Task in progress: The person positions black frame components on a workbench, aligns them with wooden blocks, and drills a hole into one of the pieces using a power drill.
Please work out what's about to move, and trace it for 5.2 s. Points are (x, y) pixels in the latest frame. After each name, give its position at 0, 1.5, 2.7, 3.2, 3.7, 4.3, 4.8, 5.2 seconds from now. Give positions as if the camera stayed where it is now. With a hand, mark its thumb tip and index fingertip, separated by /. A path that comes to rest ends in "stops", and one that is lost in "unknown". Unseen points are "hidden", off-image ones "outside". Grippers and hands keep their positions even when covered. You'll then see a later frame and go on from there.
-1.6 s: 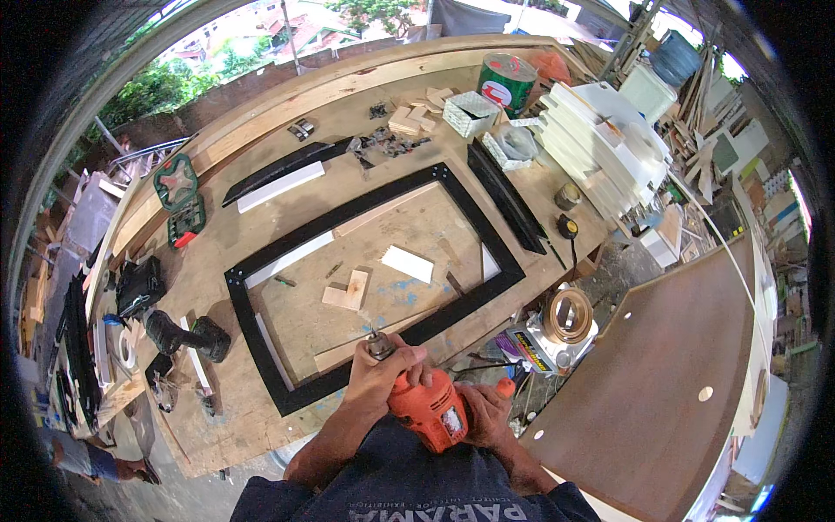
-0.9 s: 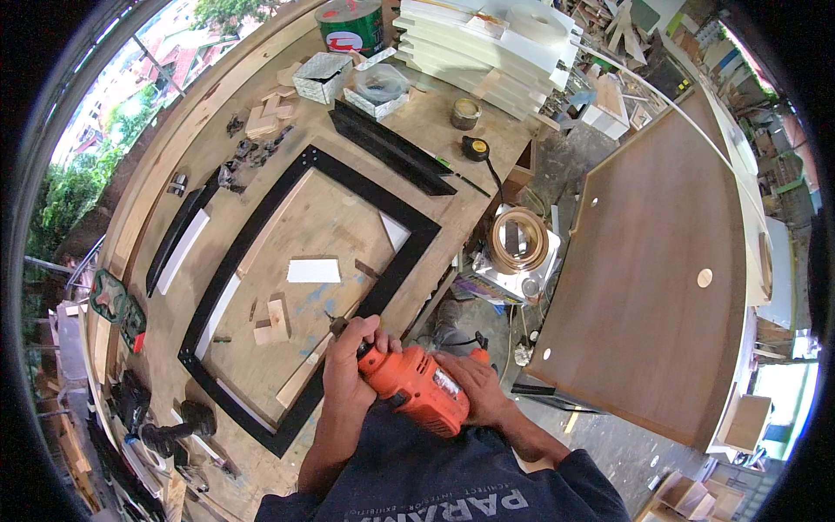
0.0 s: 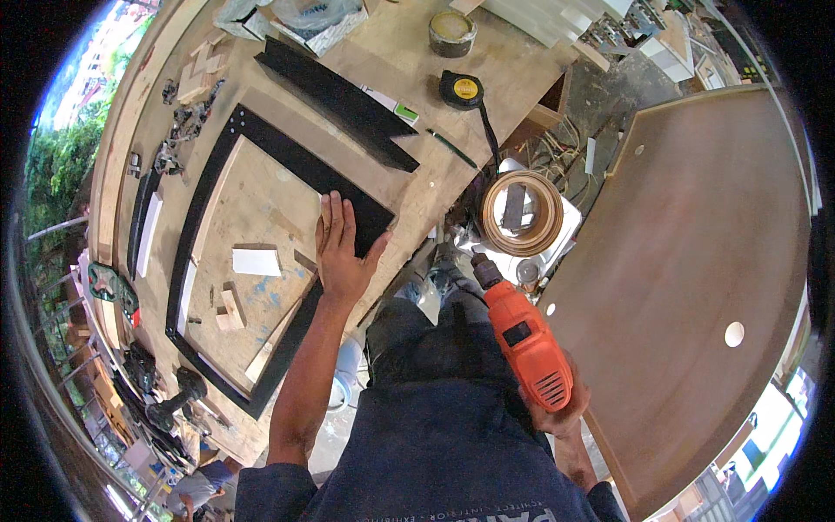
orange power drill: (523, 339) (478, 302) (435, 314) (436, 311) (457, 293) stops
left hand: (386, 236)/(347, 197) (385, 243)/(368, 215) (389, 245)/(371, 215) (390, 245)/(369, 215) (391, 251)/(374, 222) (378, 253)/(371, 226) (375, 246)/(379, 215) (378, 241)/(352, 187)
right hand: (524, 393)/(554, 349) (497, 357)/(518, 308) (462, 371)/(471, 300) (464, 374)/(469, 295) (480, 361)/(489, 284) (483, 349)/(489, 279) (474, 349)/(487, 285) (465, 353)/(491, 273)

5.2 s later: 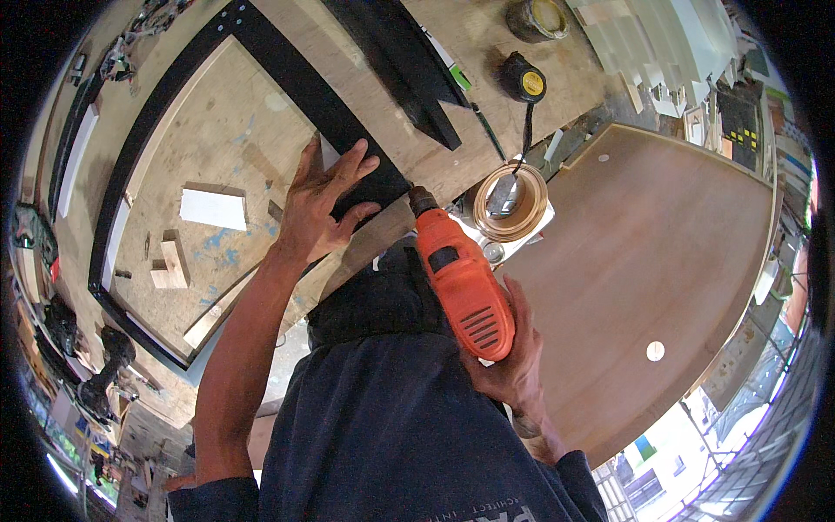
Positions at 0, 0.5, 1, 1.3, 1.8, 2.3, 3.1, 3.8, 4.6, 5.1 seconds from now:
orange power drill: (461, 279) (472, 278) (472, 299) (470, 302) (478, 301) (446, 299) (437, 298) (450, 294) (465, 297) (461, 296)
left hand: (370, 205)/(369, 142) (373, 207)/(364, 138) (376, 211)/(371, 145) (375, 211)/(371, 148) (370, 216)/(375, 164) (359, 214)/(365, 167) (353, 208)/(369, 186) (360, 221)/(372, 180) (370, 235)/(381, 195) (375, 234)/(386, 196)
right hand: (459, 343)/(504, 277) (464, 340)/(511, 277) (474, 368)/(525, 296) (470, 376)/(522, 300) (470, 361)/(522, 303) (438, 354)/(484, 303) (425, 345)/(473, 301) (439, 348)/(487, 301) (467, 371)/(516, 295) (463, 370)/(513, 292)

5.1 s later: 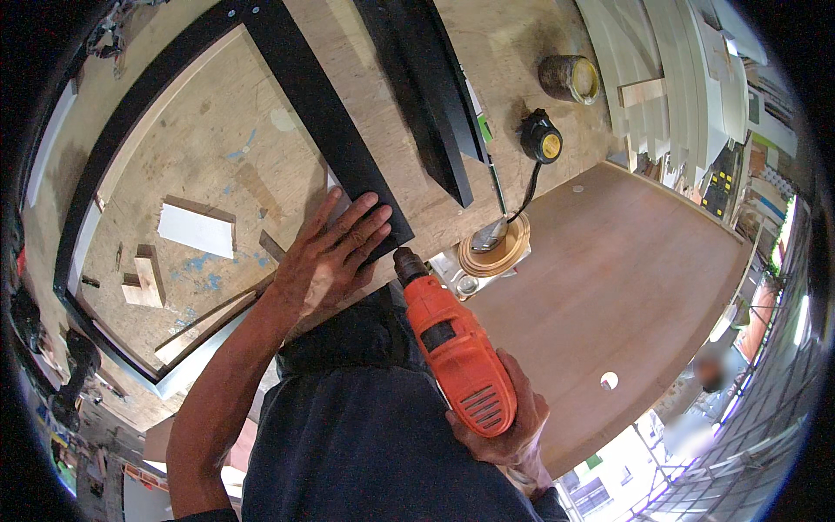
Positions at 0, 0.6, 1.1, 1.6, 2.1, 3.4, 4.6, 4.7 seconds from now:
left hand: (366, 267)/(382, 231) (366, 265)/(382, 232) (367, 264)/(384, 232) (371, 267)/(388, 232) (370, 265)/(387, 234) (372, 268)/(389, 237) (377, 278)/(392, 242) (378, 279)/(393, 242)

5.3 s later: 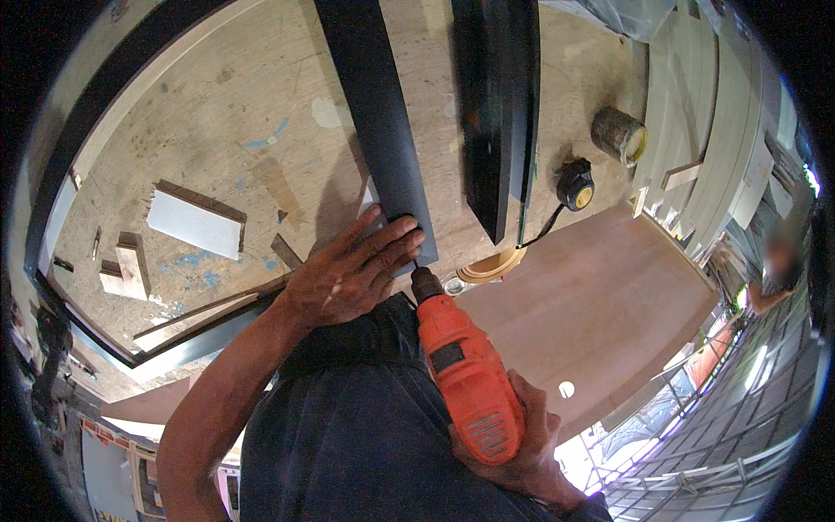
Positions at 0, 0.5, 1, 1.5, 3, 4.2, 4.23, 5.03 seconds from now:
orange power drill: (467, 367) (479, 389) (471, 374) (459, 366) stops
left hand: (386, 281)/(410, 249) (390, 286)/(416, 252) (385, 277)/(414, 205) (385, 282)/(417, 204) (385, 287)/(417, 205) (391, 288)/(423, 219) stops
right hand: (455, 433)/(508, 374) (465, 452)/(523, 401) (451, 439)/(511, 389) (443, 432)/(504, 378) stops

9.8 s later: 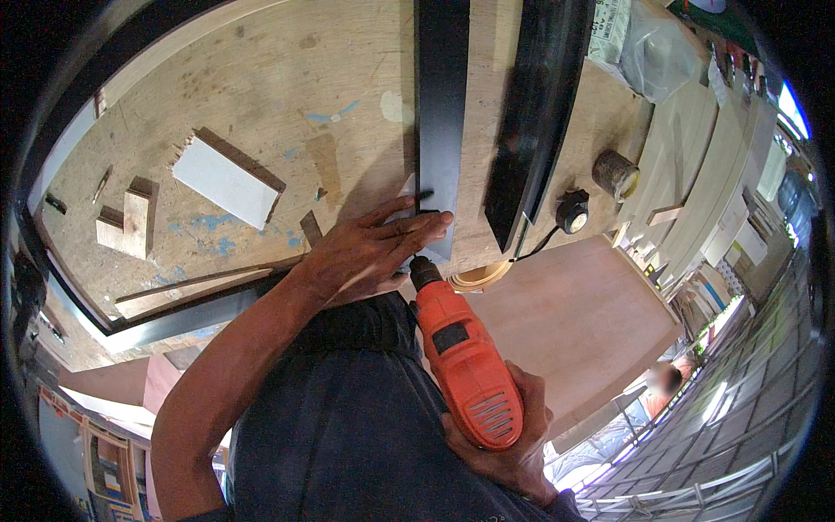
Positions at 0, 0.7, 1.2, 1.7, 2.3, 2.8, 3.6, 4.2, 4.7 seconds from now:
orange power drill: (466, 352) (461, 350) (482, 389) (459, 388) (456, 375) (446, 375) (412, 325) (387, 311) (382, 308)
left hand: (397, 282)/(446, 221) (399, 282)/(444, 221) (396, 273)/(440, 216) (388, 274)/(432, 213) (379, 269)/(430, 217) (381, 258)/(458, 196) (369, 237)/(445, 180) stops
right hand: (445, 420)/(505, 363) (442, 419)/(502, 361) (453, 452)/(511, 404) (441, 433)/(476, 401) (431, 421)/(470, 393) (416, 411)/(459, 389) (384, 357)/(437, 344) (356, 346)/(411, 333) (351, 344)/(406, 333)

